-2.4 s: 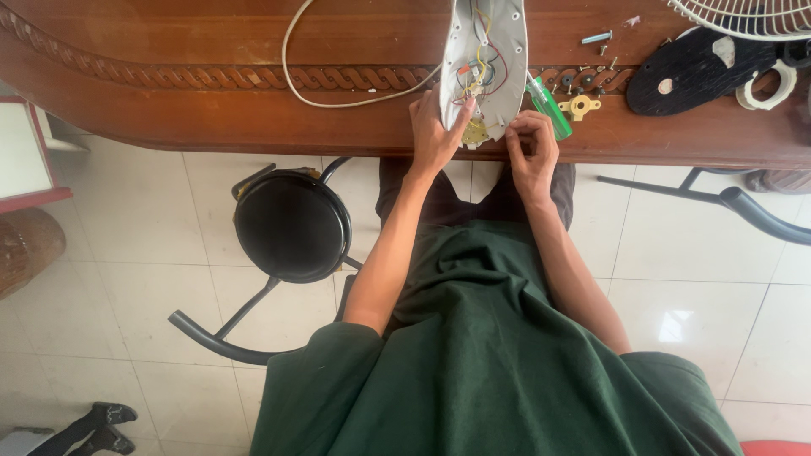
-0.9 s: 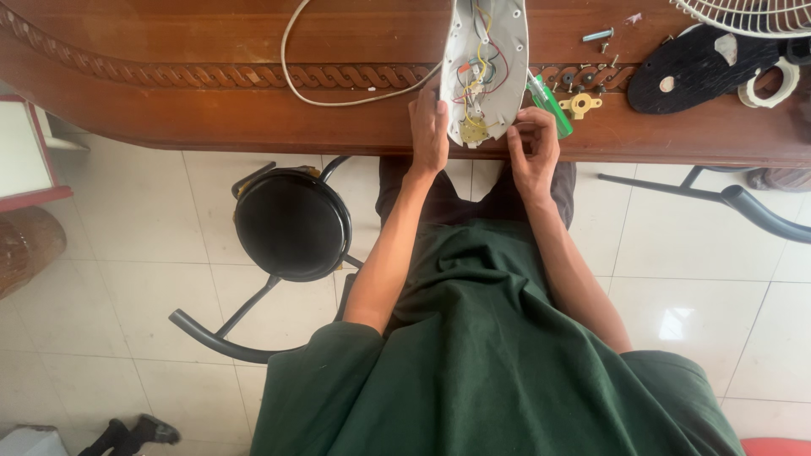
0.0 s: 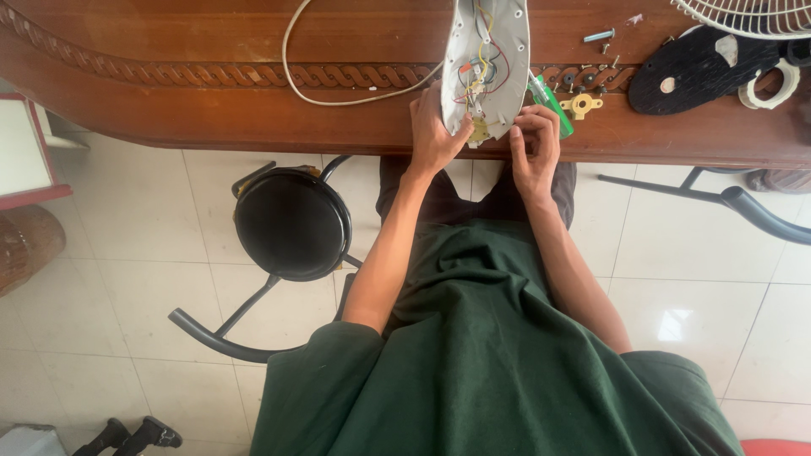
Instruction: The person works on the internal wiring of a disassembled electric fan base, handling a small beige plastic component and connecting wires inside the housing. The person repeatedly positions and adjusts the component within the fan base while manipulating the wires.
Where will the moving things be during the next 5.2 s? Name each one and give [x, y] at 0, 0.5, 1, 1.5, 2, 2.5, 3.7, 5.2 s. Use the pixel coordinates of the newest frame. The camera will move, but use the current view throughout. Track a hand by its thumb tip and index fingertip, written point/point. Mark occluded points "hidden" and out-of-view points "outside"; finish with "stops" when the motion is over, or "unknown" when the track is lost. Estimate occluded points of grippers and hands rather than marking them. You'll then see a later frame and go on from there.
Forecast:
left hand: [472, 115]/[456, 81] [474, 112]/[458, 83] [469, 110]/[454, 77] [460, 108]/[430, 61] [424, 145]/[402, 85] [531, 195]/[524, 132] [465, 87]/[456, 67] [469, 90]/[460, 74]
right hand: [515, 129]/[519, 121] [515, 128]/[518, 121] [515, 129]/[518, 121] [515, 128]/[518, 121] [513, 156]/[524, 127] [532, 163]/[516, 127] [470, 122]/[501, 68] [500, 78]/[509, 61]

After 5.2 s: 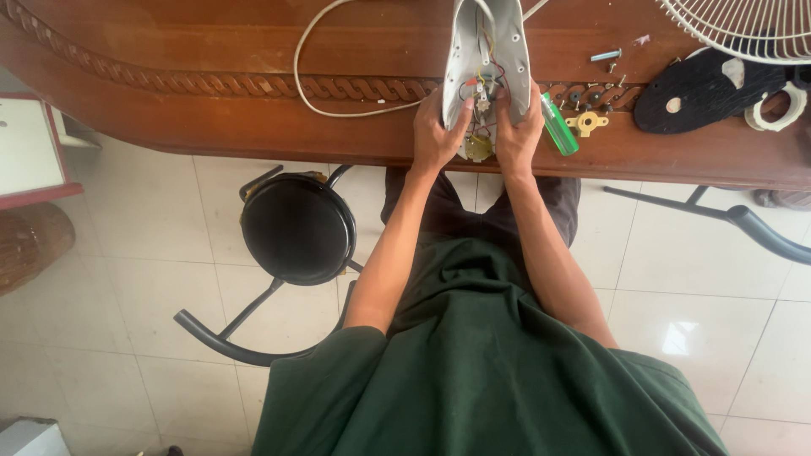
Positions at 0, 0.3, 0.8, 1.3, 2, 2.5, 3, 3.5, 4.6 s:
right hand: [502, 90]/[512, 74] [498, 95]/[513, 76] [491, 110]/[520, 79] [490, 109]/[516, 82] [494, 144]/[524, 90] [474, 148]/[526, 87] [479, 146]/[527, 89] [474, 143]/[526, 90] [481, 137]/[524, 90]

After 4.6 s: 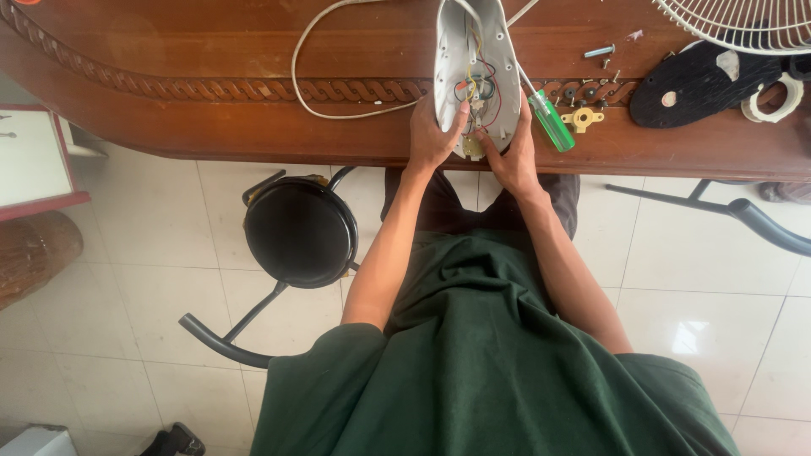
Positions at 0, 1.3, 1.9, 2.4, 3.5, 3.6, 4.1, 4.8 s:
white fan base housing with wiring: [476, 72] [477, 74] [478, 74] [479, 78] [495, 78] [497, 77] [478, 77] [482, 79]
left hand: [467, 105]/[458, 87] [468, 106]/[460, 88] [471, 114]/[462, 87] [473, 113]/[464, 90] [493, 128]/[460, 87] [502, 136]/[470, 92] [488, 140]/[452, 105] [483, 139]/[451, 100]
right hand: [478, 136]/[519, 88] [485, 128]/[516, 88] [485, 126]/[514, 91] [490, 125]/[513, 94] [504, 127]/[530, 98] [508, 125]/[534, 95] [501, 129]/[525, 99] [497, 132]/[520, 101]

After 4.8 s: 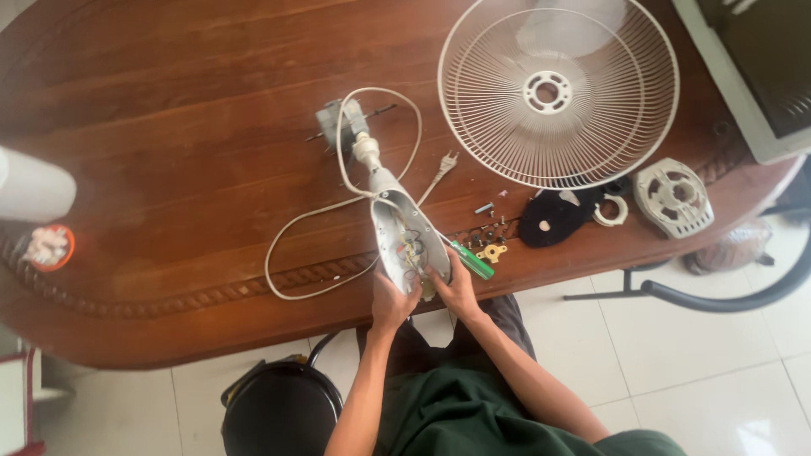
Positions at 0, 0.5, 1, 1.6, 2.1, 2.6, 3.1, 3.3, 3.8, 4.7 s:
right hand: [428, 270]/[437, 245] [440, 285]/[441, 247] [438, 279]/[438, 240] [433, 273]/[437, 236] [428, 269]/[433, 238] stops

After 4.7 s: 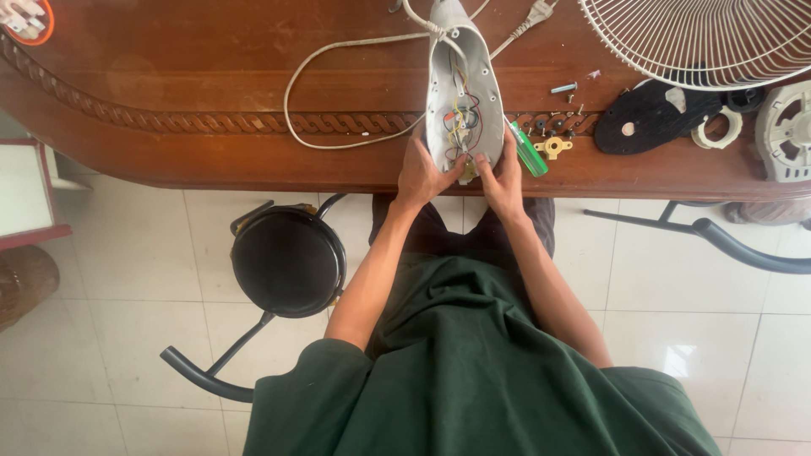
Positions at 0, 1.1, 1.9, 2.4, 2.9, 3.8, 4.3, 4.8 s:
left hand: [466, 158]/[424, 118] [463, 159]/[426, 117] [461, 155]/[426, 114] [461, 154]/[424, 113] [447, 142]/[410, 105] [467, 115]/[455, 99] [462, 112]/[452, 91] [458, 103]/[451, 88]
right hand: [478, 156]/[498, 120] [590, 138]/[587, 128] [550, 154]/[561, 134] [560, 146]/[579, 134] [553, 145]/[570, 132] [550, 147]/[563, 133] [572, 133]/[578, 118] [483, 82]/[505, 48]

